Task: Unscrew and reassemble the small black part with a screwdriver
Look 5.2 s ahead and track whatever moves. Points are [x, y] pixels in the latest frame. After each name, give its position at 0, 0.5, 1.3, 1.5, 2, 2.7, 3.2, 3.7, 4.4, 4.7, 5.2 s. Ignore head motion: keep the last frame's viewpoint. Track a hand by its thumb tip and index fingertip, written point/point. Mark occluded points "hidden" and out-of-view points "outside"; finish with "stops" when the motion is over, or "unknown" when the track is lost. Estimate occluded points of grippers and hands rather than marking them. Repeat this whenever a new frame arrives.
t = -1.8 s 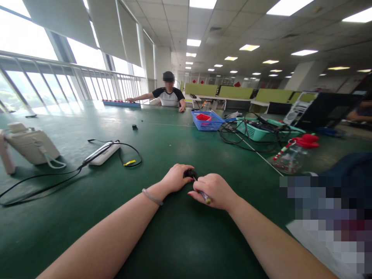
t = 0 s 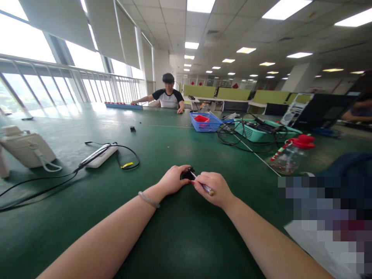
silver screwdriver: [203, 184] [204, 181] [214, 169] [214, 172] [210, 173] [210, 175] [210, 174] [210, 172] [210, 177] [206, 182] [201, 183]
left hand: [189, 180]/[190, 167] [189, 180]/[190, 164] [189, 181]/[192, 168] [190, 181]/[193, 171] [191, 184]/[193, 172] [191, 185]/[193, 174] [192, 185]/[196, 174] stops
right hand: [194, 182]/[197, 187] [196, 178]/[198, 185] [213, 160]/[210, 170] [213, 159]/[210, 172] [205, 165]/[204, 178] [203, 167]/[203, 182] [206, 165]/[204, 177] [208, 168]/[208, 173] [205, 168]/[207, 180] [199, 175]/[203, 185] [194, 177]/[198, 186]

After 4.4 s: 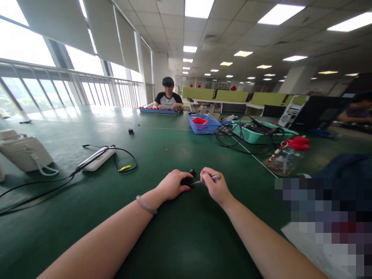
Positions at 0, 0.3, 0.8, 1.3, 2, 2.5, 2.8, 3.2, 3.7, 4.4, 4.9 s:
silver screwdriver: [207, 180] [203, 184] [198, 186] [207, 178] [210, 168] [209, 171] [208, 173] [214, 170] stops
small black cube housing: [187, 182] [187, 182] [186, 182] [188, 182] [187, 181] [186, 179] [187, 182] [189, 179] [189, 186] [107, 180] [107, 180]
left hand: [190, 189]/[193, 177] [190, 190]/[193, 177] [190, 188]/[193, 179] [191, 187]/[194, 176] [180, 174]/[182, 171] [192, 182]/[189, 175] [190, 187]/[191, 181] [196, 184]/[193, 170] [193, 190]/[193, 186] [115, 177]/[116, 170] [116, 181]/[118, 174]
right hand: [203, 171]/[204, 183] [197, 177]/[200, 188] [192, 180]/[196, 189] [201, 170]/[203, 181] [207, 164]/[208, 170] [206, 164]/[206, 172] [205, 165]/[204, 173] [215, 162]/[214, 170] [218, 160]/[215, 169] stops

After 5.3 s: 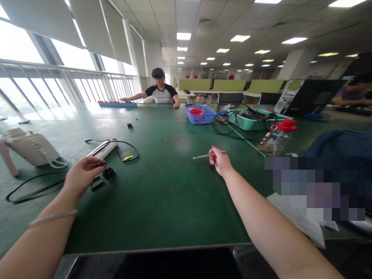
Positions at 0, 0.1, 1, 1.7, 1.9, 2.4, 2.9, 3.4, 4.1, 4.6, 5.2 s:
flat black cover: [98, 185] [98, 185] hidden [96, 179] [92, 178] [102, 173] [105, 171] [105, 171] [105, 169] [110, 170] [112, 169]
left hand: [107, 166]/[101, 161] [107, 167]/[103, 160] [112, 165]/[118, 159] [108, 179]/[100, 168] [98, 180]/[91, 172] [109, 175]/[106, 155] [112, 176]/[113, 158] [113, 171]/[114, 163] [114, 170]/[111, 166] [113, 171]/[109, 165] [113, 173]/[110, 167]

